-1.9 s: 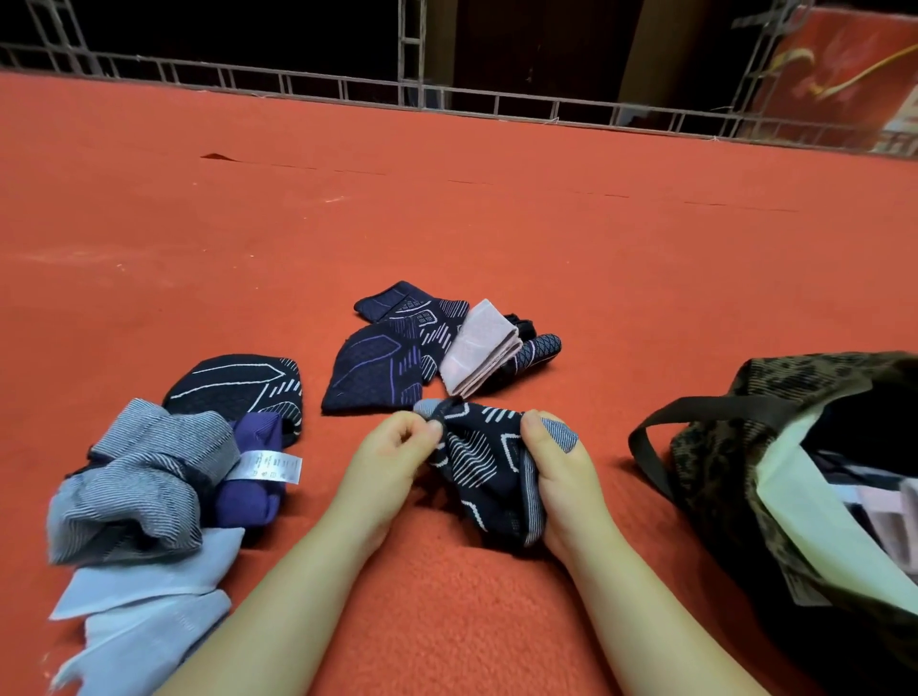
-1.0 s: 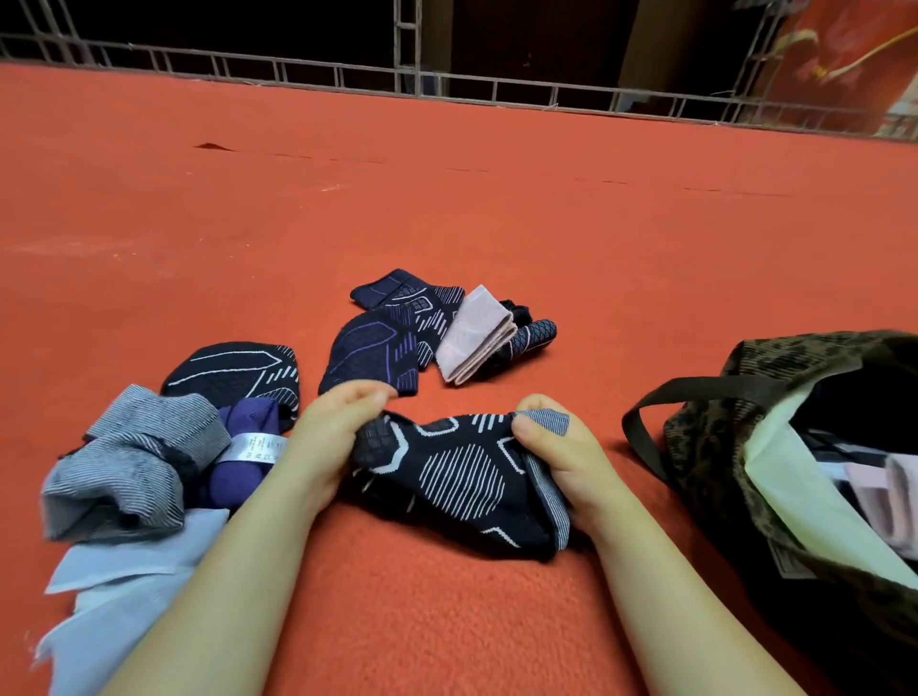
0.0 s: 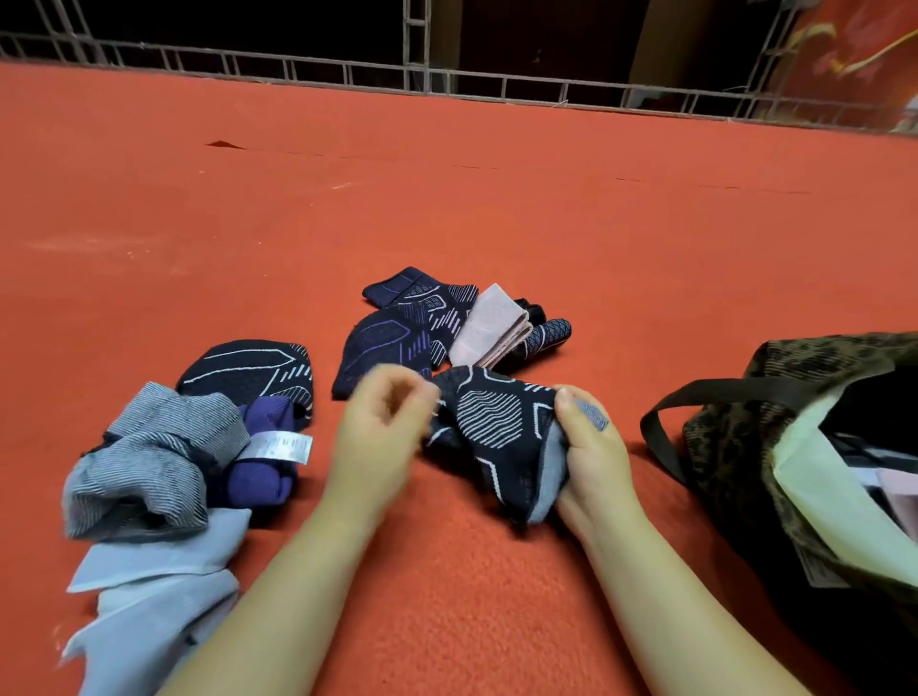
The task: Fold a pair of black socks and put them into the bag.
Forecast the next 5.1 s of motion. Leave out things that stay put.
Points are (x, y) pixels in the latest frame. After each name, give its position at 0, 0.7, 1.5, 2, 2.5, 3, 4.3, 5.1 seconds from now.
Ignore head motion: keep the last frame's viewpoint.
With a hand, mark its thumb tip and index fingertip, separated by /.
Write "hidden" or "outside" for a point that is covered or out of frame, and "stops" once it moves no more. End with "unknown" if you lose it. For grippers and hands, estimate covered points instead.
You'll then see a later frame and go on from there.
black sock with white pattern: (495, 431) (496, 492) (517, 453) (515, 477) (506, 498) (481, 519) outside (531, 283)
left hand: (432, 389)/(429, 388) (493, 471)/(476, 455) (490, 432)/(502, 400) (446, 397)/(456, 411) (409, 315)/(399, 354) (519, 253)/(545, 159) (508, 421)/(537, 425) (458, 268)/(451, 254)
right hand: (547, 394)/(546, 391) (525, 416)/(479, 450) (533, 385)/(498, 387) (539, 411)/(493, 404) (561, 445)/(507, 451) (513, 331)/(497, 297) (589, 422)/(695, 439) (574, 333)/(616, 311)

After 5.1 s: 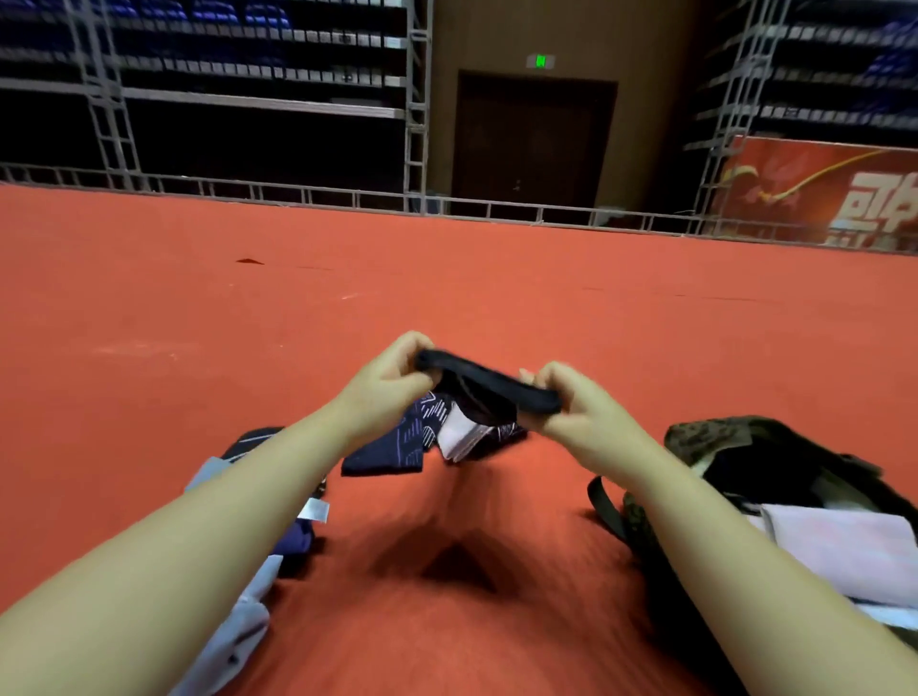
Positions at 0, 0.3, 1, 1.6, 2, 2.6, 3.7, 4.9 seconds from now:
black sock with white pattern: (485, 387) (487, 601) (495, 605) (488, 606) (485, 621) (531, 607) (777, 506) (796, 500)
left hand: (440, 378)/(436, 370) (439, 658)/(442, 611) (479, 667)/(483, 575) (448, 616)/(464, 610) (446, 571)/(438, 589) (505, 573)/(496, 568) (776, 488)/(768, 471) (453, 487)/(461, 486)
right hand: (514, 419)/(535, 405) (536, 669)/(544, 653) (521, 553)/(539, 531) (525, 656)/(526, 651) (524, 583)/(541, 577) (580, 587)/(586, 600) (847, 482)/(844, 494) (512, 393)/(508, 405)

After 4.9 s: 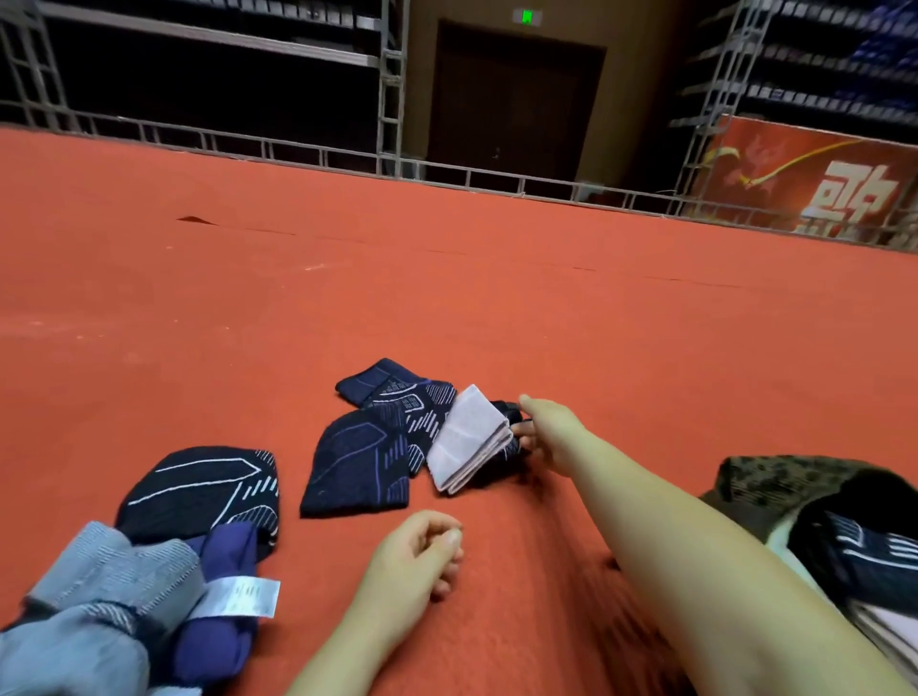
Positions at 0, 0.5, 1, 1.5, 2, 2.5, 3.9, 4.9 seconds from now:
black sock with white pattern: (505, 438) (520, 424) (489, 488) (499, 556) outside outside outside outside
left hand: (452, 538)/(463, 536) (423, 501)/(432, 483) (429, 391)/(446, 389) (463, 484)/(484, 477) outside/(427, 693) (441, 695)/(423, 669) outside (734, 645)/(712, 588)
right hand: (519, 400)/(514, 416) (538, 383)/(528, 340) (514, 368)/(514, 353) (559, 450)/(568, 473) (529, 672)/outside (513, 652)/(537, 637) outside/(571, 675) outside

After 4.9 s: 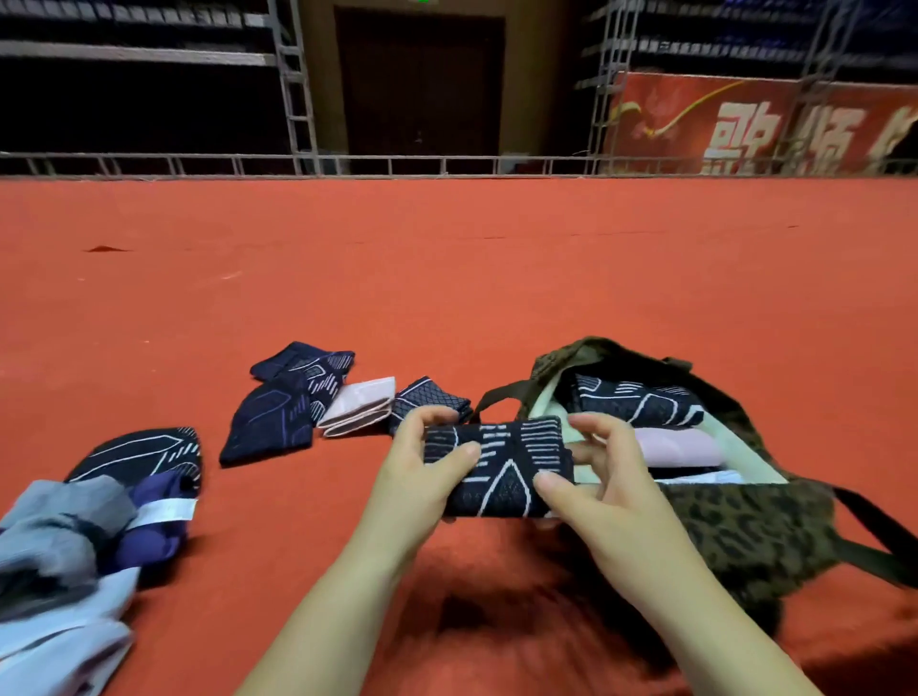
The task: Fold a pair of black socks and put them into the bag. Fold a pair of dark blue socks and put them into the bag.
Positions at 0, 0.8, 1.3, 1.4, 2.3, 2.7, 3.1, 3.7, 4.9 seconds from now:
black sock with white pattern: (499, 468) (691, 461) (696, 472) stops
dark blue sock with purple pattern: (290, 360) (290, 360) (290, 360) (290, 360) (290, 360) (298, 359) (296, 350) (317, 474) (346, 356)
left hand: (477, 448)/(461, 417) (675, 451)/(670, 439) (645, 440)/(644, 448) (602, 428)/(607, 433) (284, 449)/(286, 454) (280, 447)/(280, 448) (273, 438)/(276, 445) (318, 462)/(322, 423) (336, 415)/(334, 391)
right hand: (525, 473)/(556, 424) (720, 462)/(738, 447) (714, 418)/(724, 401) (681, 395)/(686, 374) (337, 361)/(338, 365) (330, 339)/(358, 349) (320, 342)/(325, 353) (345, 446)/(358, 452) (391, 319)/(406, 295)

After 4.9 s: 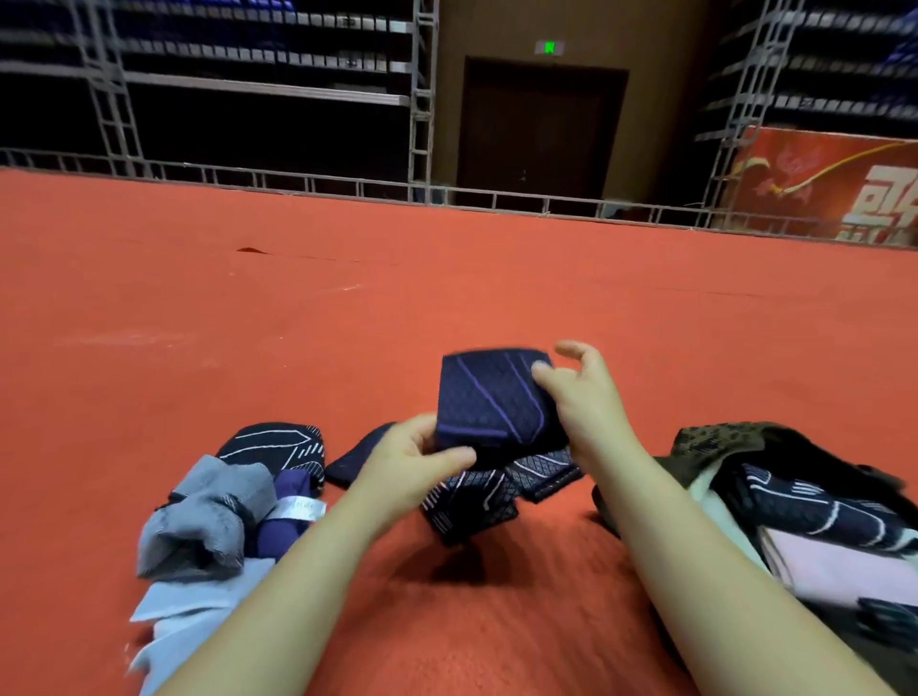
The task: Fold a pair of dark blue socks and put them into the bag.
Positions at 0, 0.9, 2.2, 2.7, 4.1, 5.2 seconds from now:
dark blue sock with purple pattern: (496, 402) (482, 599) (478, 617) (514, 597) (806, 547) hidden
dark blue sock with purple pattern: (359, 456) (359, 456) (359, 456) (359, 456) (359, 456) (391, 461)
left hand: (472, 459)/(476, 435) (459, 651)/(458, 592) (446, 592)/(412, 566) (503, 604)/(487, 545) (851, 577)/(814, 525) (385, 503)/(387, 519)
right hand: (534, 368)/(549, 345) (502, 534)/(521, 500) (509, 587)/(530, 549) (551, 580)/(572, 587) (911, 548)/outside (430, 427)/(439, 424)

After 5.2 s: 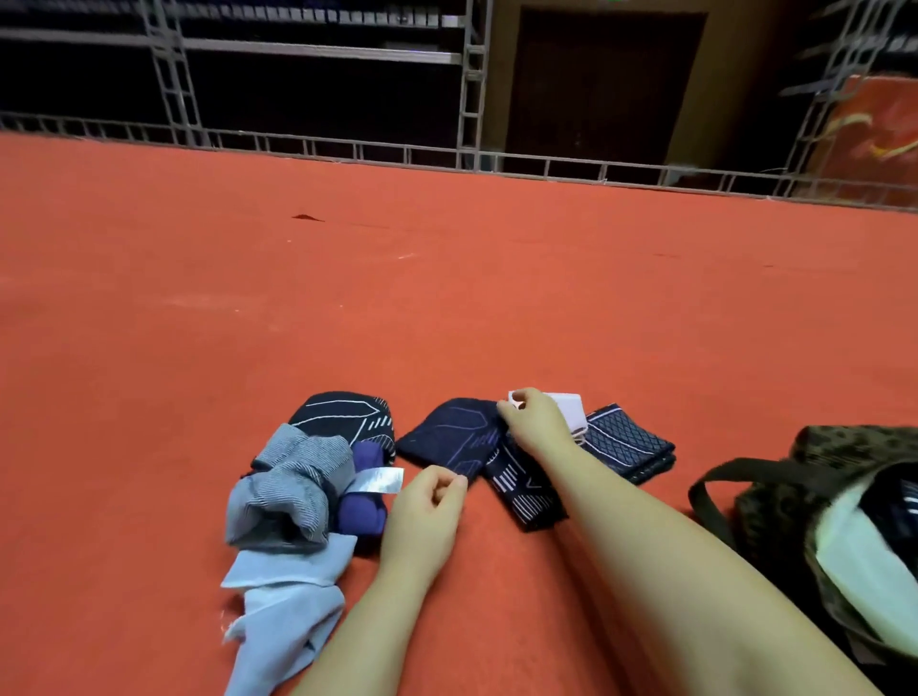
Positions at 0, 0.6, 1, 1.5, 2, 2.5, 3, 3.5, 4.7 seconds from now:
dark blue sock with purple pattern: (456, 435) (521, 437) (642, 583) (658, 606) (652, 390) (595, 686) (569, 660) (582, 660) (576, 681)
left hand: (461, 479)/(463, 496) (456, 452)/(459, 452) (597, 604)/(516, 474) (651, 655)/(621, 555) (624, 318)/(587, 363) (561, 621)/(570, 667) (537, 635)/(517, 570) outside/(576, 630) (533, 665)/(518, 670)
right hand: (500, 402)/(508, 400) (528, 350)/(544, 362) (674, 425)/(670, 455) (696, 535)/(668, 486) (701, 352)/(687, 345) (653, 656)/outside (614, 579)/(630, 610) (625, 599)/(620, 578) (627, 664)/(650, 691)

